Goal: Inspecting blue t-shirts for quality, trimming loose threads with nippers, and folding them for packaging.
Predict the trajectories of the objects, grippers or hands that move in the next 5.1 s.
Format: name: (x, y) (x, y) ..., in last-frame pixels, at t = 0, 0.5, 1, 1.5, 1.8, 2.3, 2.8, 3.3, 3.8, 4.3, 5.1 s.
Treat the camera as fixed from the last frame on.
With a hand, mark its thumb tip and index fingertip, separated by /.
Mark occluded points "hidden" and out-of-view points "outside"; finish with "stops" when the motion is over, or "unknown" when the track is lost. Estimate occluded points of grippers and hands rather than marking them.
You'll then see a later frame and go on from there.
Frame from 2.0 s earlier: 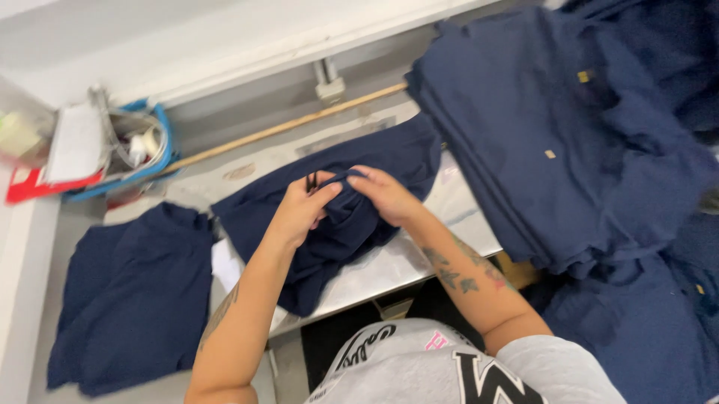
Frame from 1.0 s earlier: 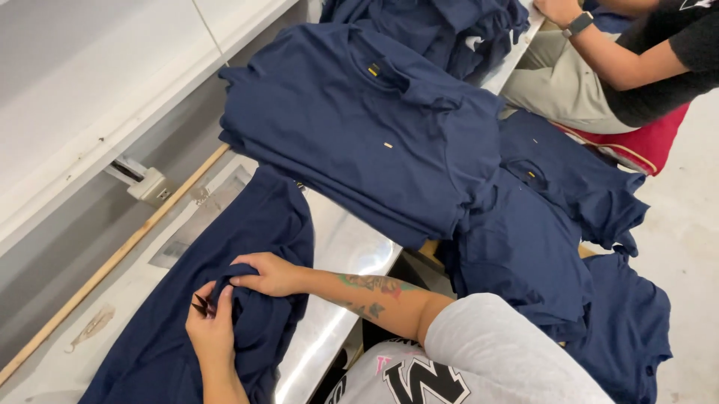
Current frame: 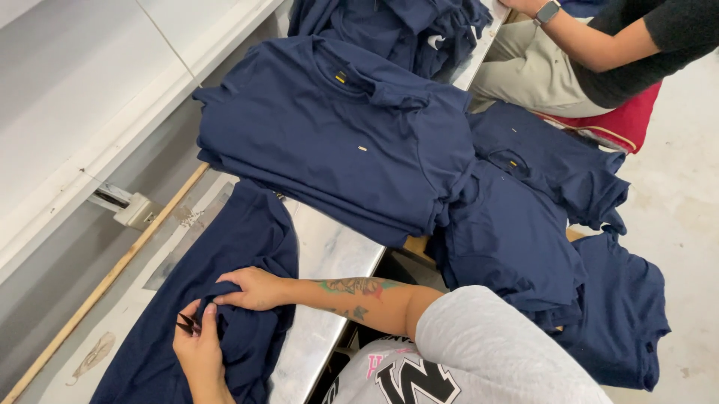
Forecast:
navy blue t-shirt: (213, 286) (207, 288) (203, 291) (194, 293) (194, 297) (194, 307) (191, 311) (187, 323) (194, 324) (195, 340) (191, 350)
left hand: (210, 306)/(201, 300) (214, 304)/(207, 298) (215, 304)/(208, 297) (215, 304)/(211, 296) (218, 304)/(214, 297) (223, 300)/(215, 296) (222, 300)/(216, 296) (220, 302)/(214, 297) (220, 304)/(215, 300) (202, 301)/(204, 302) (227, 392)/(169, 383)
right hand: (216, 299)/(211, 294) (220, 298)/(215, 293) (219, 299)/(217, 296) (218, 298)/(214, 295) (219, 298)/(218, 299) (221, 299)/(215, 297) (221, 299)/(215, 298) (219, 301)/(212, 296) (224, 302)/(218, 300) (226, 284)/(220, 281) (253, 266)/(241, 258)

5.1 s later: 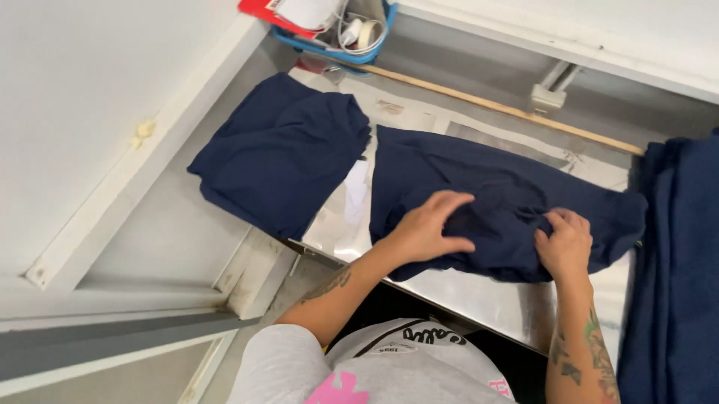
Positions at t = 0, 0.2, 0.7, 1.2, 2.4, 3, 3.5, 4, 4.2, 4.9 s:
navy blue t-shirt: (494, 208) (485, 218) (501, 162) outside hidden hidden (353, 10) stops
navy blue t-shirt: outside outside outside outside outside outside outside (651, 341) (629, 213) (502, 214)
small black thread nippers: hidden hidden hidden hidden hidden (458, 214) (448, 206) (634, 176) (445, 107) hidden
left hand: (473, 249)/(472, 199) (470, 266)/(479, 205) (492, 157)/(503, 116) outside (463, 203)/(471, 195) (463, 218)/(468, 211) (454, 216)/(458, 193) (675, 208)/(673, 105) (490, 106)/(477, 77) (504, 153)/(502, 144)
right hand: (539, 229)/(545, 215) (547, 219)/(543, 224) (621, 213)/(620, 177) (604, 281)/(602, 281) outside outside unknown

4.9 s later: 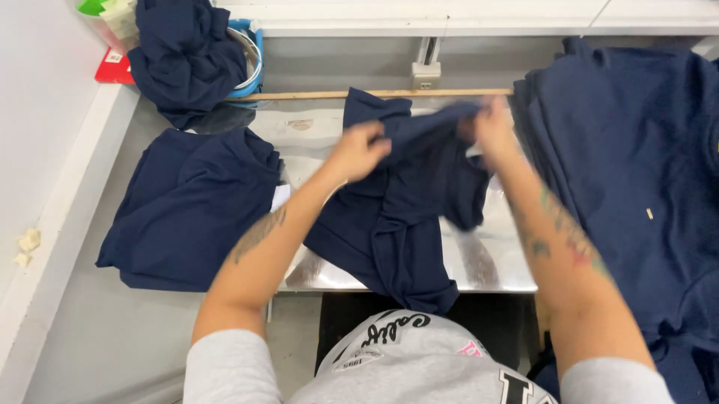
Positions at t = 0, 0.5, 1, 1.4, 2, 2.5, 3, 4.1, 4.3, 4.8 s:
navy blue t-shirt: (399, 196) (462, 164) (424, 192) (417, 192) (413, 187) (416, 177) (418, 174) (419, 178) (420, 175) (422, 171)
left hand: (388, 141)/(384, 134) (400, 104)/(404, 83) (417, 144)/(418, 141) (417, 152)/(421, 150) (418, 153)/(420, 151) (417, 139)/(418, 136) stops
right hand: (477, 113)/(476, 100) (563, 86)/(563, 80) (439, 152)/(440, 159) (436, 153)/(440, 158) (431, 152)/(435, 157) (433, 138)/(435, 145) stops

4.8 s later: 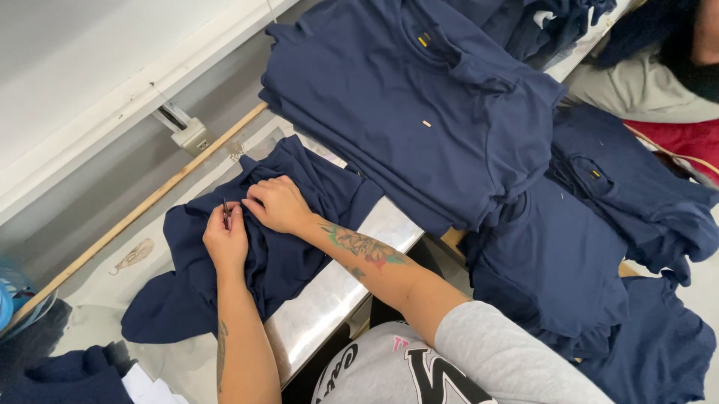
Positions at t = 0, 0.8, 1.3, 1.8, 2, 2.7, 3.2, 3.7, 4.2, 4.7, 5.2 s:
navy blue t-shirt: (261, 238) (258, 239) (260, 236) (260, 235) (264, 233) (263, 236) (248, 248) (248, 256) stops
small black thread nippers: (226, 215) (225, 216) (228, 218) (232, 212) (233, 211) (228, 214) (226, 227) (223, 245) (211, 252) (191, 251) (198, 250)
left hand: (237, 210)/(237, 207) (234, 211)/(234, 208) (235, 209)/(233, 207) (237, 207)/(233, 204) (239, 208)/(236, 204) (234, 212)/(229, 205) (277, 241)/(250, 218) (250, 248)/(246, 233) (236, 256)/(238, 254) (220, 248)/(222, 247) (221, 247)/(214, 238)
right hand: (244, 201)/(253, 203) (242, 202)/(249, 203) (241, 204)/(254, 203) (240, 201)/(256, 199) (240, 200)/(256, 198) (237, 217)/(246, 205) (272, 206)/(273, 212) (271, 233)/(264, 232) (290, 218)/(280, 231) (270, 250)/(273, 259) (269, 247)/(268, 251)

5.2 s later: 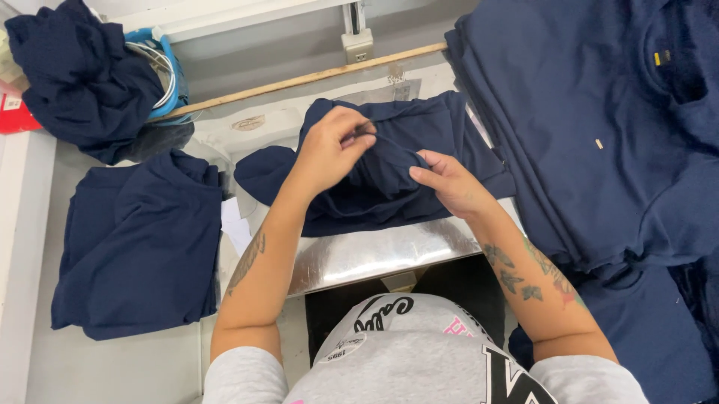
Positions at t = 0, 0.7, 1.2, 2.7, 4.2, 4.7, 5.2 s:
small black thread nippers: (357, 132) (377, 151) (378, 157) (379, 179) (364, 183) stops
left hand: (375, 141)/(375, 130) (398, 162)/(402, 155) (395, 161)/(398, 165) (390, 176)/(396, 170) (393, 194)/(387, 187) stops
right hand: (408, 167)/(404, 170) (410, 165)/(399, 167) (408, 174)/(400, 177) (405, 177)/(403, 159) (403, 169)/(394, 165) stops

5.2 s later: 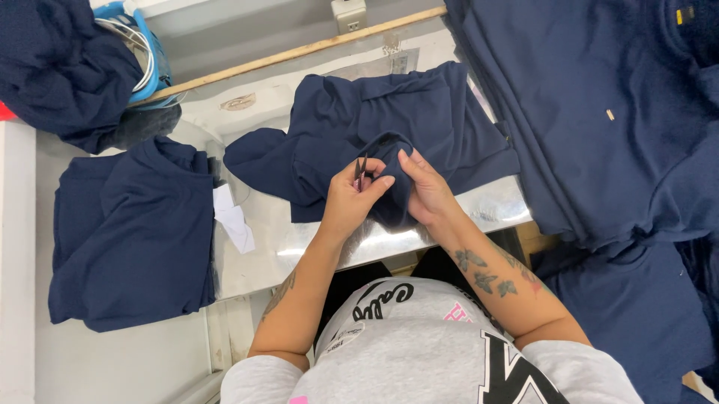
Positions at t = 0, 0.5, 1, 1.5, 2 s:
small black thread nippers: (361, 169) (359, 169) (354, 164) (352, 165) (352, 158)
right hand: (399, 153)/(388, 141) (397, 150)/(393, 145) (393, 149)/(397, 152) (394, 150)/(397, 154) (380, 150)/(385, 154)

